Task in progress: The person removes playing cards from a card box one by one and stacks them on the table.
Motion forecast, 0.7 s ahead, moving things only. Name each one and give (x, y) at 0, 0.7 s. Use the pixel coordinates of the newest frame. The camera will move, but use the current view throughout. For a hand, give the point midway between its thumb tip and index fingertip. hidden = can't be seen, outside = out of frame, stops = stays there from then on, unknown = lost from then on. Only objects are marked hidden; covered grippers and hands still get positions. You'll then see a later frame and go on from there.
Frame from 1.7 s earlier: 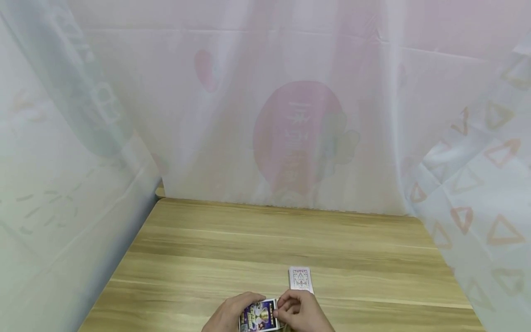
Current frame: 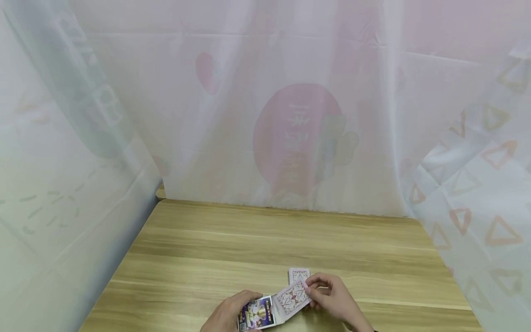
red-patterned playing card: (293, 299) (303, 284)
right hand: (297, 288) (298, 267)

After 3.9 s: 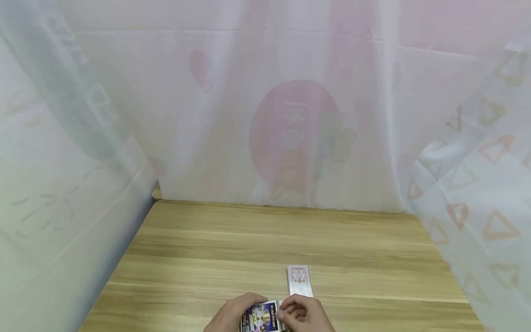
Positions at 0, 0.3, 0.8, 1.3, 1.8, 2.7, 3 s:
red-patterned playing card: hidden hidden hidden (282, 313) (288, 305) (302, 292) (303, 283)
right hand: (272, 311) (273, 318) (274, 318) (280, 314) (293, 302) (302, 274) (299, 265)

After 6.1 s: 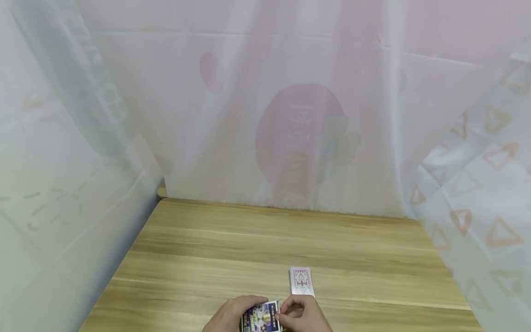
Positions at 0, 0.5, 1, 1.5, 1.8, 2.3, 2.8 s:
red-patterned playing card: hidden (279, 313) (285, 309) (292, 299) (302, 295) (305, 288) (303, 284)
right hand: (272, 314) (274, 316) (284, 308) (300, 295) (305, 281) (303, 269) (299, 266)

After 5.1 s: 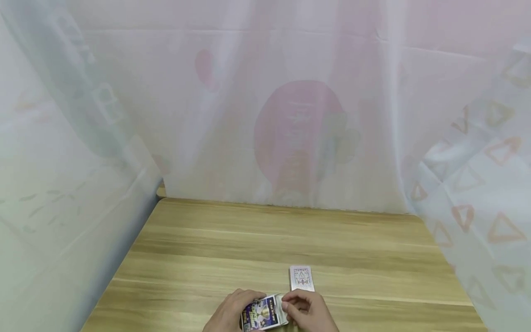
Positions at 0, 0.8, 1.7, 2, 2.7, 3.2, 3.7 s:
red-patterned playing card: hidden hidden (284, 312) (287, 308) (296, 297) (303, 287) (303, 282)
right hand: (275, 303) (272, 313) (280, 308) (286, 303) (300, 286) (301, 271) (298, 264)

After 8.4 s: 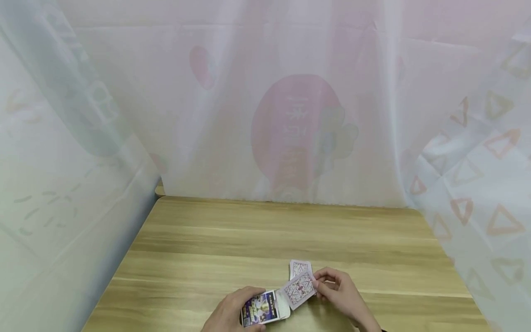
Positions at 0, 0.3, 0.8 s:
red-patterned playing card: (300, 290) (303, 286) (303, 278)
right hand: (304, 283) (305, 272) (301, 261)

